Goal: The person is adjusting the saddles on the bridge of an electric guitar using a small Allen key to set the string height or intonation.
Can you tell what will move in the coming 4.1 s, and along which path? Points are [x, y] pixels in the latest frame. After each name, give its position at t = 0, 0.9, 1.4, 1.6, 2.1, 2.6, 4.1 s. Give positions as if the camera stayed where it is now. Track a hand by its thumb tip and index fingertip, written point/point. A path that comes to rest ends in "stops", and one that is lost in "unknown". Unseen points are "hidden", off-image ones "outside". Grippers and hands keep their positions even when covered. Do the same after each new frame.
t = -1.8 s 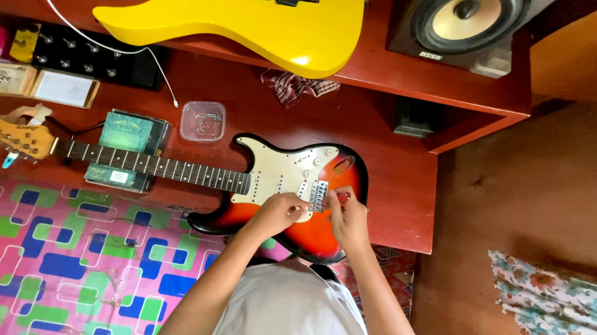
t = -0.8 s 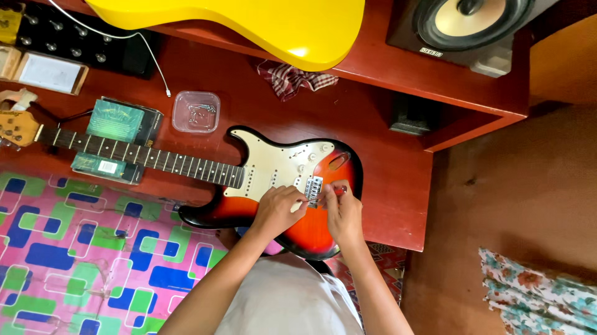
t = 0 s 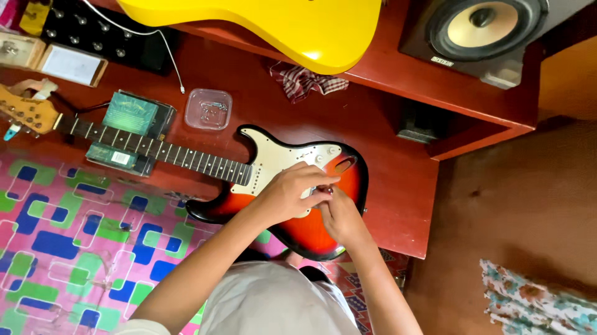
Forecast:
left hand: [329, 195]/[337, 182] [328, 194]/[327, 188] [320, 196]/[328, 188] [320, 195]/[326, 188] [327, 191]/[323, 183] [324, 193]/[328, 187] [321, 188]/[331, 178]
right hand: [322, 196]/[317, 200] [322, 198]/[326, 191] [317, 200]/[323, 189] [319, 197]/[325, 194] [318, 195]/[330, 183] [323, 193]/[328, 191] [319, 191]/[324, 184]

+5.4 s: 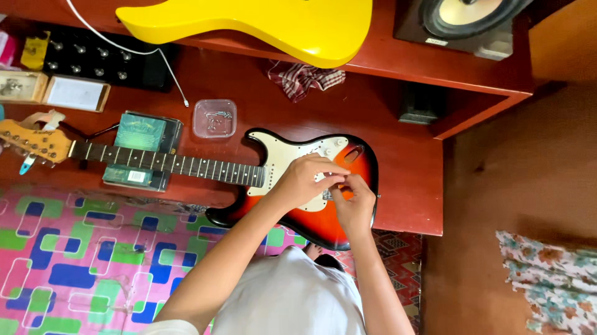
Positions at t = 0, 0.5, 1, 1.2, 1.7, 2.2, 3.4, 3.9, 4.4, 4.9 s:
left hand: [343, 178]/[349, 174] [346, 182]/[334, 177] [344, 182]/[331, 179] [344, 185]/[348, 174] [350, 181]/[349, 174] [347, 181]/[350, 171] [353, 188]/[358, 177] [350, 181]/[336, 178] [347, 184]/[344, 179] [338, 182]/[346, 172]

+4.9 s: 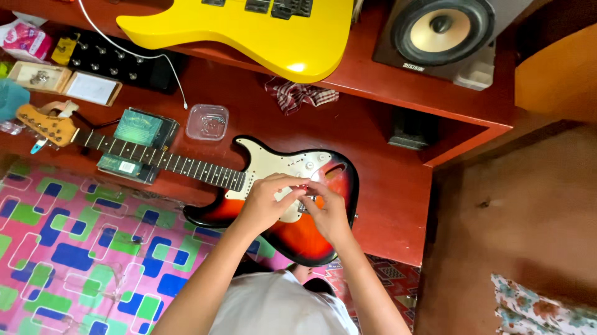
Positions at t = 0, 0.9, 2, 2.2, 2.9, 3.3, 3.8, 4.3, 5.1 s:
small red-handled screwdriver: [301, 188] [301, 186] [311, 188] [306, 190] [305, 189] [305, 188] [305, 185] [308, 185] [331, 184]
left hand: [302, 192]/[309, 183] [307, 184]/[306, 179] [315, 195]/[308, 189] [306, 194]/[312, 186] [306, 195]/[304, 187] [307, 192]/[309, 185] [307, 191]/[304, 184] [316, 189]/[305, 183] [297, 211]/[299, 207]
right hand: [301, 198]/[300, 184] [307, 198]/[312, 189] [312, 199]/[309, 190] [308, 200]/[310, 185] [304, 202]/[301, 192] [307, 200]/[308, 189] [308, 200]/[306, 188] [303, 200]/[304, 187] [317, 190]/[315, 192]

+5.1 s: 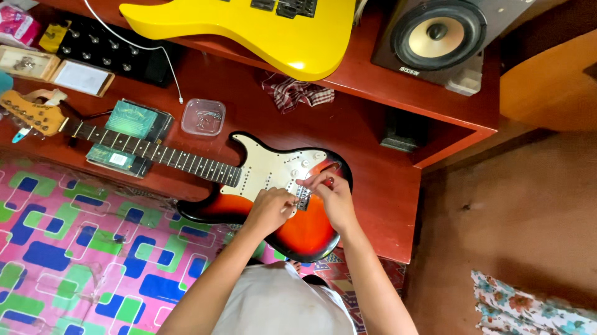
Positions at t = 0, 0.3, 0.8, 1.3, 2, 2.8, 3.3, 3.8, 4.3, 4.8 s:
small red-handled screwdriver: [328, 181] [327, 188] [343, 200] [332, 201] [329, 197] [320, 193] [318, 191] [320, 191] [309, 188] [303, 186]
left hand: [292, 209]/[295, 205] [292, 210]/[294, 207] [293, 208]/[294, 207] [292, 207]/[290, 207] [292, 209]/[293, 207] [292, 209]/[294, 206] [292, 208]/[294, 207] [292, 209]/[294, 205] [289, 196]/[294, 173] [306, 192]/[304, 180]
right hand: [315, 187]/[313, 189] [316, 195]/[308, 198] [334, 201]/[332, 198] [328, 194]/[318, 192] [322, 188]/[313, 198] [311, 185]/[308, 195] [310, 185]/[307, 195] [311, 184]/[309, 193] [299, 185]/[302, 190] [302, 194]/[306, 185]

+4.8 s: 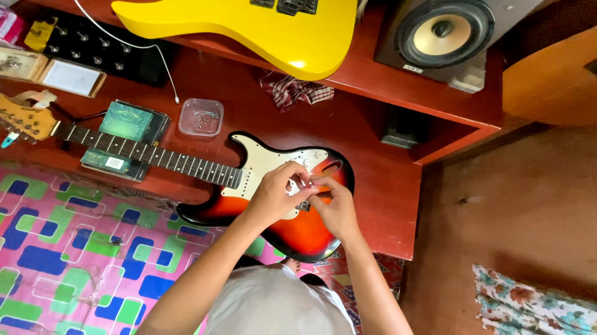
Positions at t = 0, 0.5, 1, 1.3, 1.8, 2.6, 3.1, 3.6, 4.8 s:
small red-handled screwdriver: [308, 185] [311, 190] [306, 186] [310, 182] [299, 184] [191, 151] [149, 111] [291, 155] [316, 192]
left hand: [311, 192]/[309, 180] [317, 194]/[312, 186] [319, 189]/[312, 183] [313, 189]/[315, 178] [308, 190]/[295, 185] [192, 141]/[189, 141] [154, 110]/[153, 107] [278, 153]/[285, 128] [309, 188]/[318, 174]
right hand: [306, 194]/[311, 184] [302, 201]/[306, 188] [305, 199]/[306, 183] [309, 197]/[309, 178] [298, 213]/[302, 204] [234, 149]/[237, 149] [207, 121]/[209, 121] [281, 157]/[279, 154] [308, 191]/[307, 199]

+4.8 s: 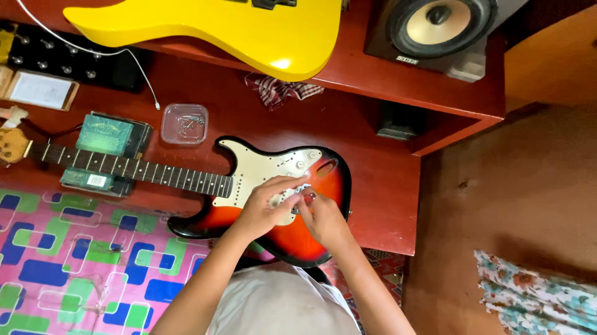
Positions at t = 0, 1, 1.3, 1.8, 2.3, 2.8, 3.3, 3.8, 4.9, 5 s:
small red-handled screwdriver: [310, 196] [303, 198] [294, 196] [302, 192] [296, 190] [296, 188] [299, 192] stops
left hand: [300, 196]/[309, 180] [307, 199]/[313, 193] [308, 197]/[298, 195] [247, 170]/[263, 155] [297, 197]/[302, 187] [301, 195]/[292, 189] [304, 197]/[304, 190] [302, 194]/[311, 181] [310, 200]/[309, 182] [303, 200]/[309, 189]
right hand: [300, 196]/[301, 204] [303, 205]/[299, 195] [295, 206]/[296, 195] [303, 205]/[310, 178] [293, 204]/[301, 185] [297, 203]/[294, 177] [295, 205]/[295, 190] [299, 196]/[301, 186] [297, 201]/[298, 193] [297, 202]/[302, 184]

